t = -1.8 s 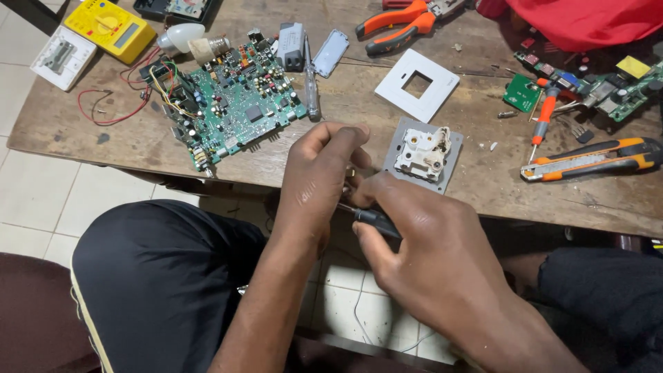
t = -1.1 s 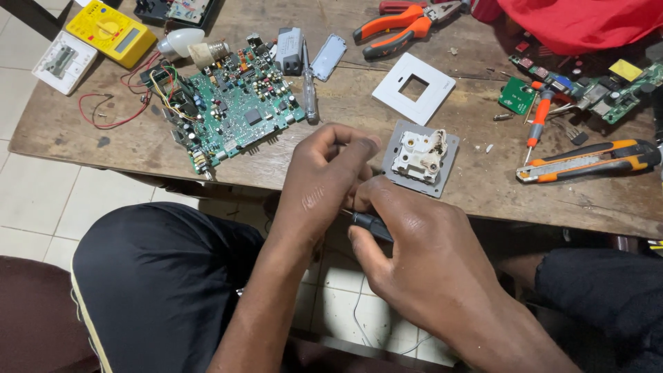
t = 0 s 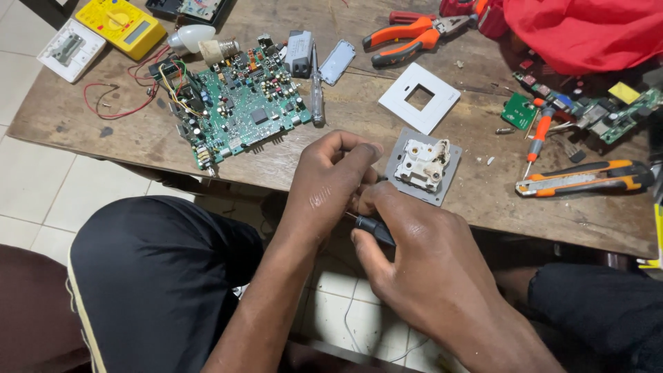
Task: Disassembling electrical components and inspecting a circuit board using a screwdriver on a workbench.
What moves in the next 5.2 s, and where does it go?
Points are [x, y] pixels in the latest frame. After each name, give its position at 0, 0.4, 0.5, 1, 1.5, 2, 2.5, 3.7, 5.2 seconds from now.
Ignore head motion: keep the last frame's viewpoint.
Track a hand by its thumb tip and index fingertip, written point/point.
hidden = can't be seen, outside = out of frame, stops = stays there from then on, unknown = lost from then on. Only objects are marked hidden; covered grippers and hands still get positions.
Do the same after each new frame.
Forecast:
black three-pin plug: [357, 193] [351, 190] [350, 189] [341, 185] [330, 181] [328, 179] [329, 179] [329, 175] [331, 160]
black-handled screwdriver: [371, 226] [364, 228] [366, 228] [367, 232] [350, 214] [350, 214] [352, 215] [358, 213] [382, 211]
left hand: [370, 151]/[375, 157] [368, 154]/[371, 159] [369, 153]/[373, 159] [370, 156]/[375, 162] [297, 98]/[368, 128] [286, 102]/[340, 124] [286, 104]/[336, 126] [284, 106]/[326, 121] [286, 110]/[335, 124]
right hand: [365, 244]/[362, 206] [360, 246]/[354, 207] [360, 247]/[356, 209] [359, 246]/[353, 210] [361, 217]/[354, 218] [352, 228]/[351, 224] [352, 233]/[348, 222] [356, 228]/[354, 220] [376, 228]/[373, 195]

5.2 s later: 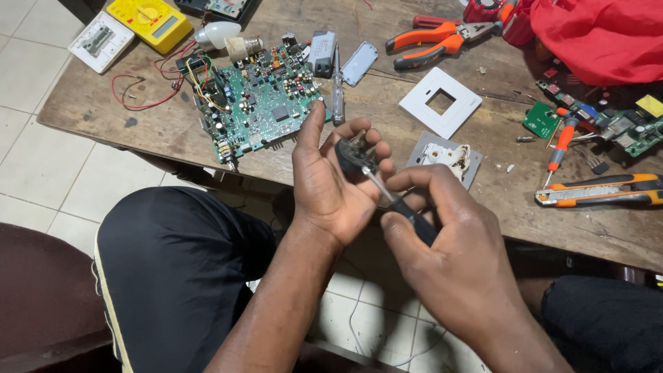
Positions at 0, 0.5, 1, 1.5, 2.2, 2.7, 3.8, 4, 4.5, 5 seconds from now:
black three-pin plug: [354, 157] [353, 155] [385, 141] [393, 134] [388, 127] stops
black-handled screwdriver: [402, 209] [401, 228] [510, 174] [505, 179] [513, 187] [504, 185] [492, 180] [497, 179] [515, 177] [510, 180]
left hand: [311, 107]/[357, 123] [309, 101]/[356, 120] [397, 164]/[376, 112] [383, 161]/[381, 108] [210, 92]/[177, 52] [183, 101]/[183, 100] [206, 117]/[193, 104] [206, 113]/[197, 114] [201, 118]/[185, 91] [223, 118]/[192, 96]
right hand: [396, 226]/[393, 193] [400, 245]/[399, 229] [500, 187]/[518, 184] [510, 194]/[513, 175] [493, 186]/[513, 179] [487, 185]/[503, 183] [481, 189]/[498, 186] [491, 189]/[502, 176] [503, 184]/[514, 168] [501, 187]/[505, 174]

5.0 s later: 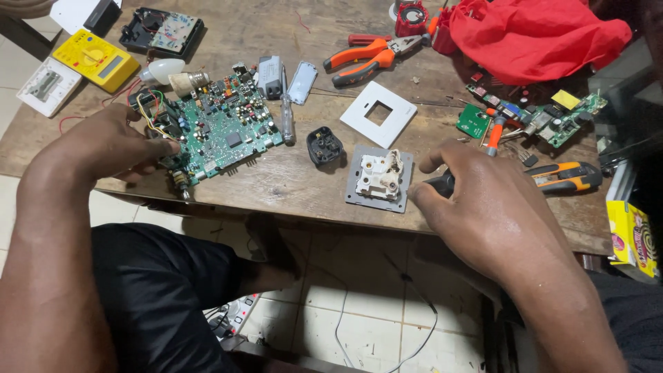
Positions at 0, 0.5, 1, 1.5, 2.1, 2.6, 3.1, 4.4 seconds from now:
black-handled screwdriver: [437, 185] [428, 184] [426, 179] [426, 179] [425, 172] [441, 143] [438, 144] [437, 141]
large green circuit board: [209, 126] [210, 128] [214, 128] [217, 132] [217, 134] [218, 136] [218, 133] [226, 141]
left hand: [174, 149]/[142, 129] [171, 173]/[161, 147] [164, 161]/[165, 161] [160, 159]/[162, 155] [150, 155]/[161, 146] [153, 159]/[162, 154] [156, 158]/[171, 143] [157, 148]/[164, 160]
right hand: [428, 194]/[434, 180] [433, 183]/[448, 174] [437, 181]/[445, 171] [433, 180]/[444, 171] [433, 173]/[443, 165] [448, 149]/[458, 126] [438, 161]/[447, 134] [438, 162]/[447, 132]

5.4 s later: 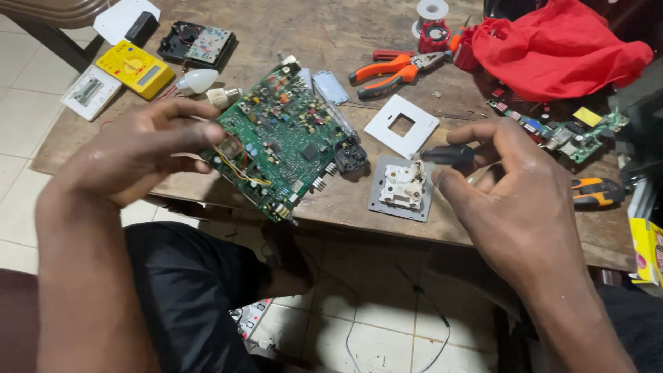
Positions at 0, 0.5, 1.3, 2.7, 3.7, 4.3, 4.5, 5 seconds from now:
black-handled screwdriver: [443, 155] [441, 155] [430, 179] [491, 184] [524, 163] [467, 206] [448, 220] [522, 238]
large green circuit board: [280, 140] [305, 145] [299, 89] [409, 164] [405, 166] [369, 140] [364, 142] [398, 146]
left hand: [210, 138]/[219, 119] [296, 228]/[290, 136] [239, 135]/[244, 71] [395, 180]/[410, 148] [389, 179]/[400, 126] [350, 152]/[355, 152] [360, 155]/[371, 137] [376, 159]/[345, 89]
right hand: [450, 180]/[457, 142] [438, 173]/[449, 146] [436, 169]/[433, 159] [447, 187]/[471, 176] [468, 160]/[475, 134] [381, 269]/[377, 179] [392, 258]/[381, 176] [495, 205]/[466, 127]

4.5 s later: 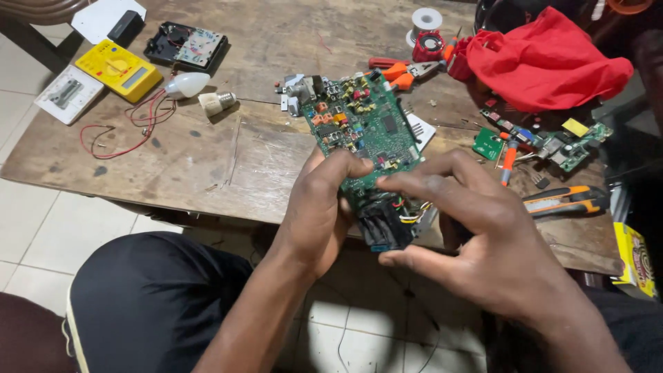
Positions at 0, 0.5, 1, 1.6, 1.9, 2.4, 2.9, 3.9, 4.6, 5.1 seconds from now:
black-handled screwdriver: [448, 228] [521, 244] [504, 242] [479, 239] [481, 242] [483, 240] [462, 198] [421, 249] [423, 222] [419, 216]
large green circuit board: [365, 150] [400, 156] [394, 180] [375, 183] [372, 181] [369, 177] [342, 170] [321, 193] [311, 182] [310, 185]
left hand: [360, 164]/[370, 145] [383, 169]/[344, 98] [376, 156]/[324, 105] [349, 160]/[333, 134] [348, 159]/[330, 133] [345, 166]/[326, 122] [261, 109]/[274, 142] [253, 118]/[268, 131] [226, 113]/[242, 124] [224, 113]/[245, 133]
right hand: [393, 266]/[382, 185] [496, 214]/[464, 137] [536, 138]/[463, 126] [494, 142]/[435, 119] [438, 198]/[439, 119] [433, 211]/[440, 121] [407, 209]/[412, 126] [345, 253]/[373, 168] [368, 239]/[374, 163] [389, 232]/[379, 168]

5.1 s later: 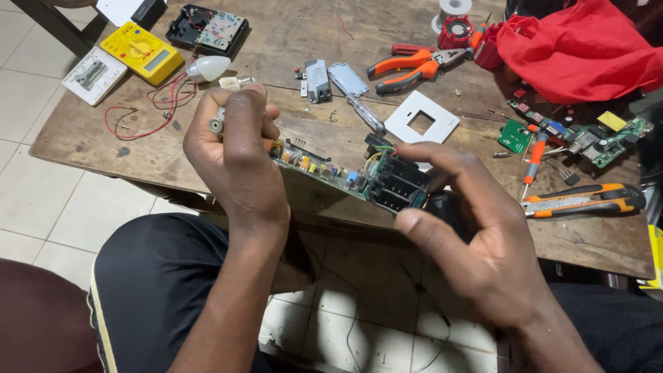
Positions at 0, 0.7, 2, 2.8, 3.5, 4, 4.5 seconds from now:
black-handled screwdriver: [445, 210] [448, 215] [447, 217] [442, 220] [444, 221] [457, 226] [447, 223]
large green circuit board: [331, 173] [347, 177] [358, 185] [354, 182] [364, 189] [340, 183] [338, 178]
left hand: [245, 94]/[265, 116] [305, 106]/[298, 138] [321, 110]/[308, 144] [310, 107]/[301, 138] [325, 116]/[314, 151] [267, 91]/[286, 121] [269, 86]/[287, 117]
right hand: [412, 226]/[404, 158] [410, 230]/[402, 166] [394, 244]/[417, 185] [402, 243]/[407, 171] [402, 251]/[413, 186] [400, 247]/[403, 178] [394, 245]/[403, 175]

